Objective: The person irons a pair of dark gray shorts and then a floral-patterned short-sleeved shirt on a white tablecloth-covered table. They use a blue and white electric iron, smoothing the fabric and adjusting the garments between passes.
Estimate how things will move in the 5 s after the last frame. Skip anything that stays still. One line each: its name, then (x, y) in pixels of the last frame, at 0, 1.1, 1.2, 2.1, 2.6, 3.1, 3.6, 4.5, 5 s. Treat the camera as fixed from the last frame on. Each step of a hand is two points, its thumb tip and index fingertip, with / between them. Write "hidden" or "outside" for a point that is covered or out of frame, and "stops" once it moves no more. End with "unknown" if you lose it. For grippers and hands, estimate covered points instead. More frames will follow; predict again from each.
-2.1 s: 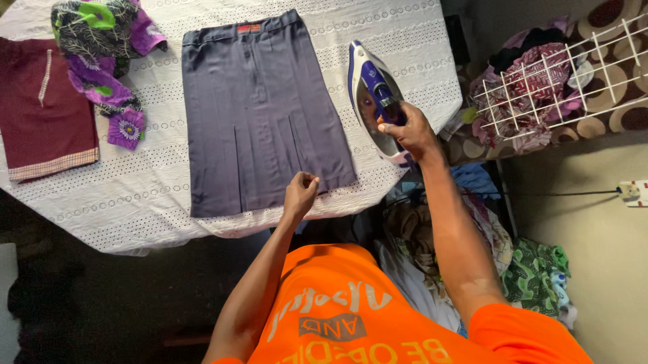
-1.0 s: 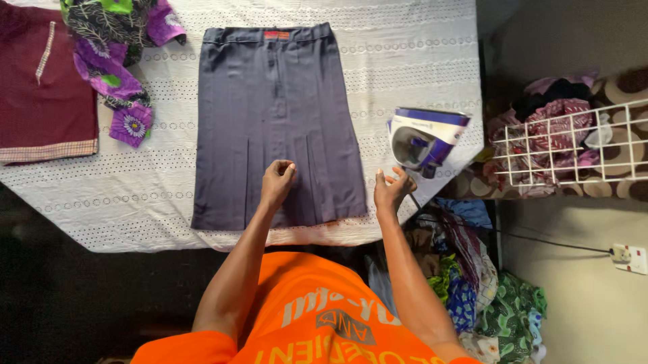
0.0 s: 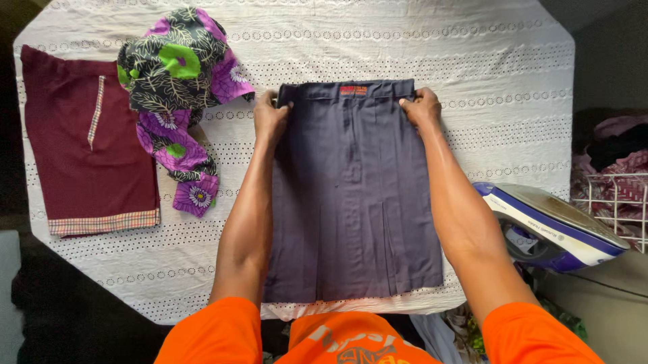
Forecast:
dark gray pleated skirt: (351, 190) (263, 351) outside outside outside outside (46, 217) (30, 236) (30, 236)
purple and green floral shirt: (180, 96) (180, 96) (180, 96) (180, 96) (180, 96) (180, 96) (180, 96) (170, 136) (245, 227)
left hand: (291, 104)/(282, 98) outside outside outside outside outside outside (108, 203)/(89, 184) (204, 206)/(224, 214)
right hand: (400, 101)/(414, 96) (290, 313)/(288, 300) (251, 360)/(249, 346) outside (73, 333)/(85, 323) (63, 172)/(76, 165) (121, 98)/(130, 87) (170, 144)/(170, 133) (189, 300)/(197, 275)

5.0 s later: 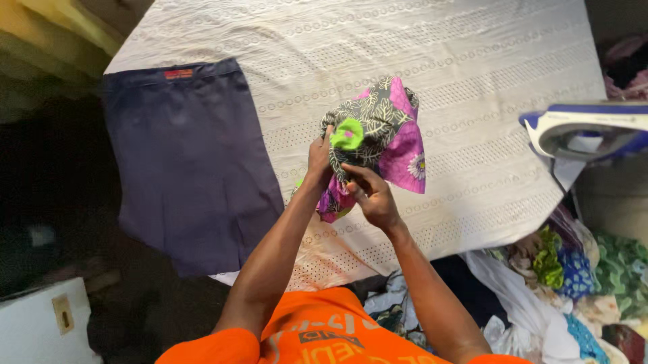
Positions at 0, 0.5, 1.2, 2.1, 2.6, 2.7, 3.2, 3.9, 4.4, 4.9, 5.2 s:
purple and green floral shirt: (370, 140) (400, 214) (448, 291) (450, 339) (444, 338) (451, 330) (533, 269) (501, 279) (487, 272) (453, 303) (439, 313)
left hand: (330, 125)/(342, 137) (376, 222)/(382, 229) (441, 319)/(447, 295) outside/(504, 345) outside/(443, 363) outside/(437, 348) (455, 310)/(445, 291) (451, 311)/(458, 305) (457, 322)/(452, 316) (425, 312)/(418, 310) (439, 323)/(430, 322)
right hand: (350, 186)/(348, 170) (438, 230)/(424, 210) (502, 331)/(505, 313) outside/(490, 329) (499, 356)/(485, 334) (518, 360)/(506, 341) outside outside/(646, 231) (588, 220)/(583, 222) (560, 300)/(553, 288) (515, 305)/(507, 298)

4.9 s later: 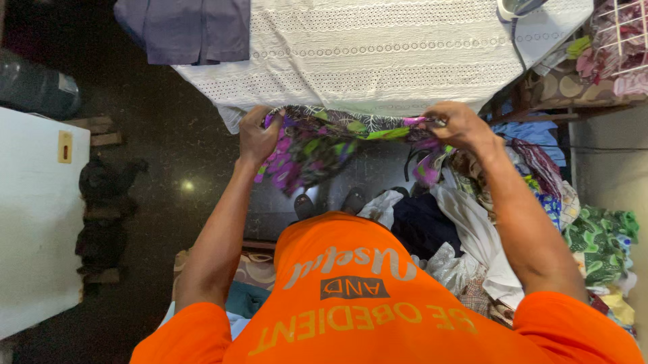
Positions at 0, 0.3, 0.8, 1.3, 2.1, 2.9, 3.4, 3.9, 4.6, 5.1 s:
blue and white electric iron: (520, 7) (520, 7) (520, 7) (520, 7) (520, 7) (520, 7) (520, 7) (520, 7) outside outside
purple and green floral shirt: (339, 142) (321, 148) (346, 156) (343, 104) outside (307, 10) outside outside outside outside
left hand: (282, 114)/(278, 114) (281, 112)/(276, 113) (263, 135)/(256, 124) (216, 76)/(219, 67) outside outside outside outside outside outside
right hand: (426, 128)/(426, 121) (386, 136)/(380, 128) (435, 126)/(418, 114) (475, 58)/(467, 52) outside outside outside outside (506, 38)/(524, 35) (544, 19)/(555, 12)

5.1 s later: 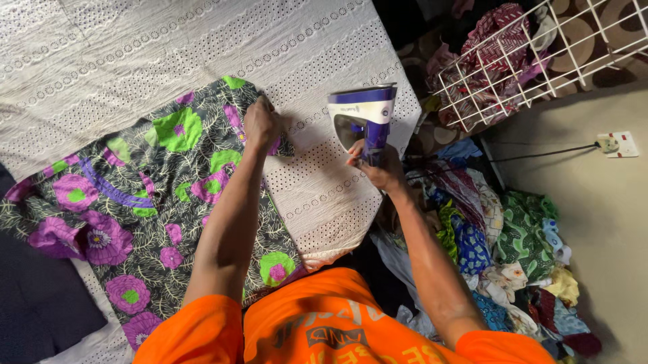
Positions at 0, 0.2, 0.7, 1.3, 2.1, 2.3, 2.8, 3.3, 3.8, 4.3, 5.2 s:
blue and white electric iron: (362, 119) (381, 85) (391, 51) (402, 42) (402, 42) (402, 42) (402, 42) (402, 42) (402, 42) (412, 30) (246, 70)
purple and green floral shirt: (170, 207) (167, 206) (174, 193) (189, 200) (229, 188) (239, 182) (239, 176) (198, 179) stops
left hand: (271, 112)/(270, 111) (277, 101)/(279, 97) (286, 48)/(283, 40) (268, 58)/(268, 51) (207, 279)/(193, 282) (212, 283)/(193, 293) (209, 281)/(196, 283) (275, 225)/(261, 212) (311, 170)/(296, 150) (320, 149)/(298, 135) (202, 74)/(189, 62)
right hand: (350, 161)/(355, 153) (359, 127)/(367, 119) (369, 92)/(384, 86) (327, 93)/(331, 100) (326, 198)/(332, 195) (343, 187)/(351, 191) (350, 189)/(355, 183) (345, 172)/(350, 167) (375, 106)/(391, 90) (386, 75)/(393, 64) (241, 46)/(256, 61)

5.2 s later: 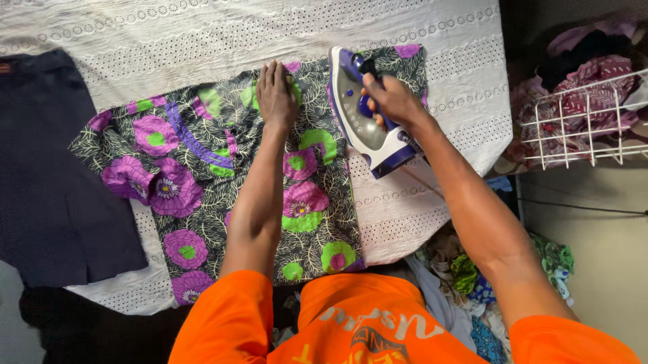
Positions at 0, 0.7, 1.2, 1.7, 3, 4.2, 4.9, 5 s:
blue and white electric iron: (367, 111) (367, 95) (355, 114) (341, 97) (379, 79) (433, 70) (430, 87) (426, 75)
left hand: (289, 78)/(279, 61) (289, 81)/(272, 61) (300, 101)/(298, 68) (299, 105)/(295, 77) (295, 102)/(292, 68) (298, 94)/(293, 65) (294, 96)/(291, 66) (294, 98)/(291, 69)
right hand: (362, 79)/(366, 95) (359, 70)/(367, 87) (346, 97)/(356, 107) (339, 81)/(346, 97) (376, 48)/(383, 67) (427, 37)/(435, 59) (425, 62)/(428, 78) (422, 42)/(426, 59)

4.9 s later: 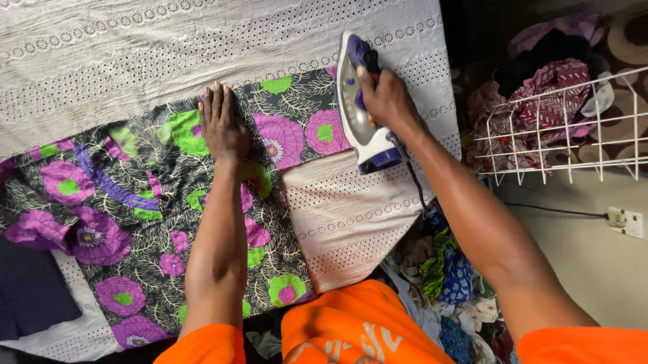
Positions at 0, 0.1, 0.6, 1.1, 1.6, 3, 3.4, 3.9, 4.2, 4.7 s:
blue and white electric iron: (366, 103) (360, 91) (384, 157) (294, 132) (274, 96) (322, 125) (355, 106) (348, 170) (260, 195) (194, 203)
left hand: (234, 114)/(225, 83) (234, 116)/(226, 86) (226, 118)/(208, 96) (229, 134)/(205, 116) (230, 131)/(203, 111) (227, 125)/(200, 104) (222, 128)/(194, 108) (214, 131)/(186, 112) (181, 140)/(163, 126) (148, 103)/(121, 82)
right hand: (363, 75)/(371, 89) (356, 54)/(366, 70) (374, 131)/(381, 143) (272, 104)/(288, 116) (254, 58)/(275, 82) (309, 94)/(327, 107) (351, 74)/(361, 92) (347, 140)/(351, 146) (258, 175)/(269, 183) (178, 186)/(193, 193)

